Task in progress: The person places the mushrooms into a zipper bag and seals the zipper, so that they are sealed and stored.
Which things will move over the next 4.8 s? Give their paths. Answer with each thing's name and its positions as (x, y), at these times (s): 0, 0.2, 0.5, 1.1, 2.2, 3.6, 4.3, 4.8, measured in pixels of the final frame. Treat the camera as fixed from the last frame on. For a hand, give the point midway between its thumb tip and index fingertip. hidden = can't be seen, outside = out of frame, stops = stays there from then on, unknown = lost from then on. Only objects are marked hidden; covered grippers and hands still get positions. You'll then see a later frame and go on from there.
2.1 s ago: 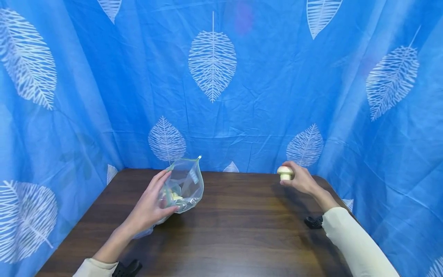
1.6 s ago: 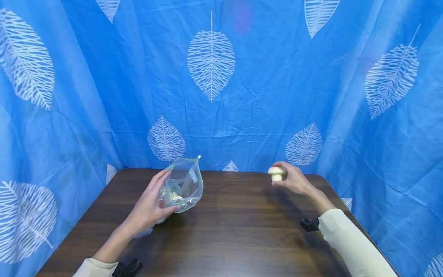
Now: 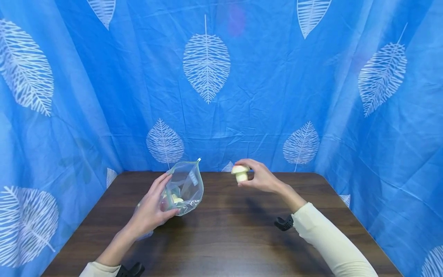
pale toy mushroom: (240, 172) (235, 173) (229, 173) (214, 173) (193, 179) (189, 199) (202, 212) (200, 202)
clear zipper bag of mushrooms: (176, 198) (176, 198) (176, 198) (176, 198) (174, 199) (173, 206) (179, 212) (181, 214)
left hand: (177, 193) (178, 193) (178, 193) (178, 194) (178, 193) (188, 199) (212, 213) (220, 223)
right hand: (237, 176) (233, 176) (227, 176) (211, 177) (190, 184) (211, 181) (232, 185) (238, 190)

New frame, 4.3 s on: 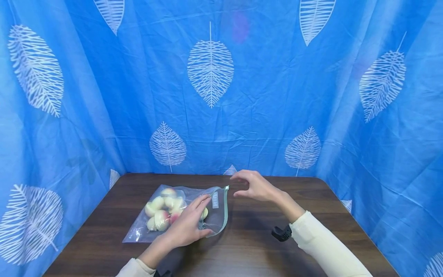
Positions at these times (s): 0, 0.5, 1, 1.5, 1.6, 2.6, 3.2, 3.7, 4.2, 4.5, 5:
pale toy mushroom: (204, 213) (202, 204) (205, 207) stops
clear zipper bag of mushrooms: (181, 213) (183, 216) (184, 218) stops
left hand: (213, 215) (221, 225) (224, 231) (226, 239) (226, 239) (222, 193) (226, 190) (224, 198) (224, 196) (224, 194) (224, 192)
right hand: (234, 188) (240, 193) (243, 199) (238, 206) (237, 206) (230, 206) (229, 208) (229, 208) (228, 210) (227, 206) (228, 191)

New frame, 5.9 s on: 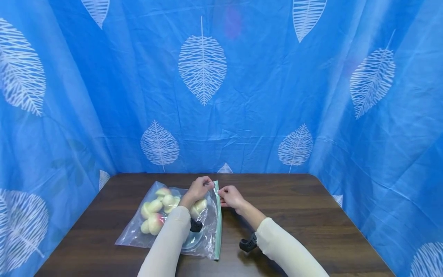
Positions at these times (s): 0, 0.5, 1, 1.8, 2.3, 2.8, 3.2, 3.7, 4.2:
right hand: (219, 194) (220, 196) (220, 197) (220, 199) (220, 202) (220, 205) (220, 208) (221, 211) (221, 215)

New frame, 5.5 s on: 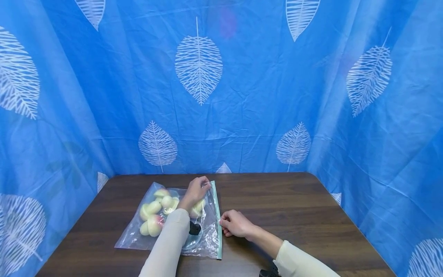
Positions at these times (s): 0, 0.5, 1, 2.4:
right hand: (221, 227) (221, 231) (221, 232) (223, 239)

